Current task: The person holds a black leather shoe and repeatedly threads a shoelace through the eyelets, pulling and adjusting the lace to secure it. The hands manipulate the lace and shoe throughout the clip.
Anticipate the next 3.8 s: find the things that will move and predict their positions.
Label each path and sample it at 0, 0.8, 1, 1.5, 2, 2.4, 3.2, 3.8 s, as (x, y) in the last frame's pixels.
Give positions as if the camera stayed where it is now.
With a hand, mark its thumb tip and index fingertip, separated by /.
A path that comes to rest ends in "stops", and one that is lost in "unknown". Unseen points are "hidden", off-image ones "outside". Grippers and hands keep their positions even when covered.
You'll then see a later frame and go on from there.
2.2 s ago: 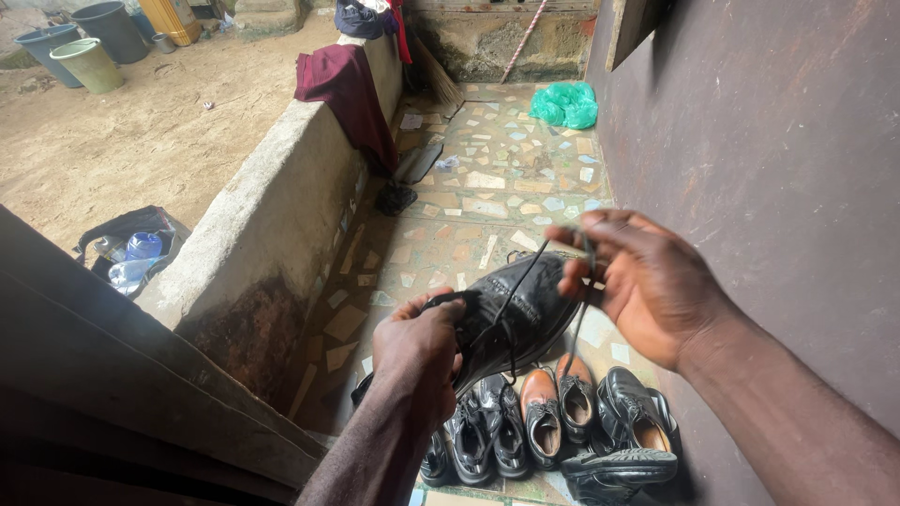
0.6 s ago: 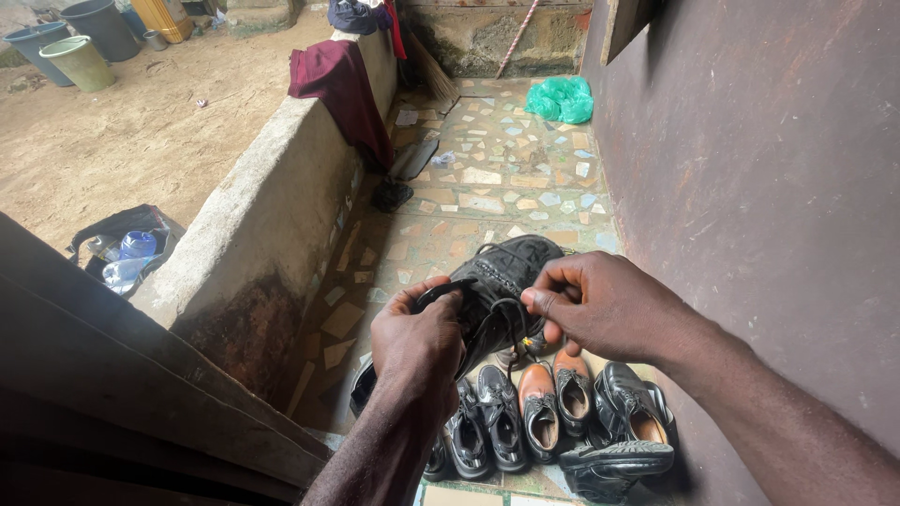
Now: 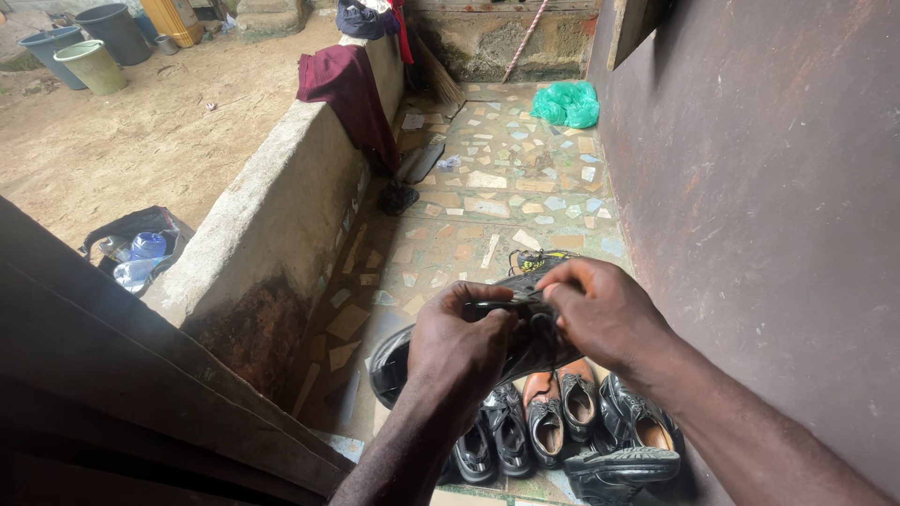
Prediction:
black leather shoe: (509, 332) (508, 329) (516, 356) (516, 354) (518, 362) (523, 361) (528, 366) (526, 392)
black shoelace: (540, 320) (553, 334) (549, 347) (562, 317) (552, 337) (563, 331) (556, 342) (545, 334)
left hand: (510, 316)/(509, 304) (508, 324)/(505, 313) (514, 335)/(517, 320) (506, 348)/(509, 329) (514, 355)/(508, 342) (515, 356)/(505, 342) (518, 362)/(510, 347) (514, 375)/(510, 363)
right hand: (548, 291)/(542, 300) (576, 285)/(571, 300) (549, 299)/(556, 310) (616, 252)/(609, 262) (561, 293)/(565, 311) (567, 283)/(582, 305) (582, 277)/(592, 294) (529, 363)/(547, 367)

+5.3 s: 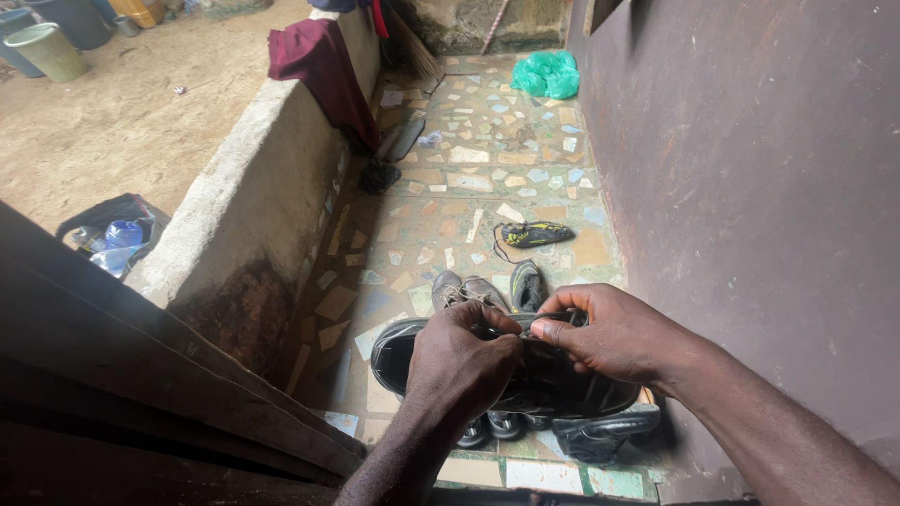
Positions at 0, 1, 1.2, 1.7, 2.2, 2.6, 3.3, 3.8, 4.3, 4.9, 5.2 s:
black leather shoe: (526, 372) (547, 364) (528, 345) (501, 319) (500, 316) (490, 331) (474, 303) (467, 303) (447, 298) (459, 297) (461, 297)
black shoelace: (534, 323) (592, 272) (577, 279) (575, 297) (629, 271) (540, 281) (528, 274) (528, 302) (556, 223) (493, 293) (509, 291)
left hand: (513, 347)/(509, 341) (547, 337)/(523, 340) (538, 317)/(515, 314) (488, 294)/(469, 285) (485, 276)/(468, 273) (479, 285)/(463, 281) (466, 272)/(436, 276) (450, 280)/(423, 279) (424, 278)/(394, 278) (440, 273)/(412, 274) (435, 280)/(413, 278)
right hand: (528, 331)/(540, 339) (585, 256)/(588, 282) (567, 276)/(576, 303) (573, 287)/(583, 306) (628, 220)/(616, 216) (548, 271)/(550, 269) (555, 233)/(549, 250) (529, 270)/(542, 272) (626, 170)/(614, 208) (501, 320)/(507, 301) (534, 277)/(539, 302)

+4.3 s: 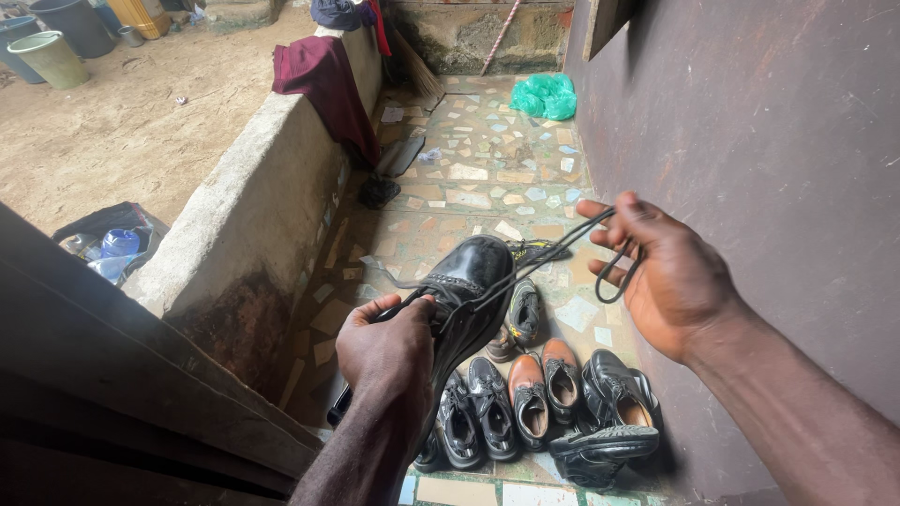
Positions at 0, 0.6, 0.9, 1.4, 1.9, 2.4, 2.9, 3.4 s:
black leather shoe: (450, 318) (463, 317) (464, 317) (462, 314) (469, 305) (470, 311) (477, 305) (478, 319)
black shoelace: (560, 246) (496, 314) (512, 312) (547, 286) (617, 269) (600, 277) (543, 317) (548, 316)
left hand: (428, 297)/(397, 297) (445, 293)/(416, 293) (439, 299)/(417, 297) (435, 297)/(415, 298) (442, 294)/(422, 293) (442, 298)/(413, 305) (453, 287)/(429, 293) (453, 300)/(431, 304)
right hand: (629, 196)/(617, 233) (505, 342)/(510, 322) (537, 298)/(542, 323) (576, 257)/(581, 283) (682, 226)/(672, 239) (626, 222)/(626, 236) (518, 313)/(518, 308) (519, 284)/(545, 312)

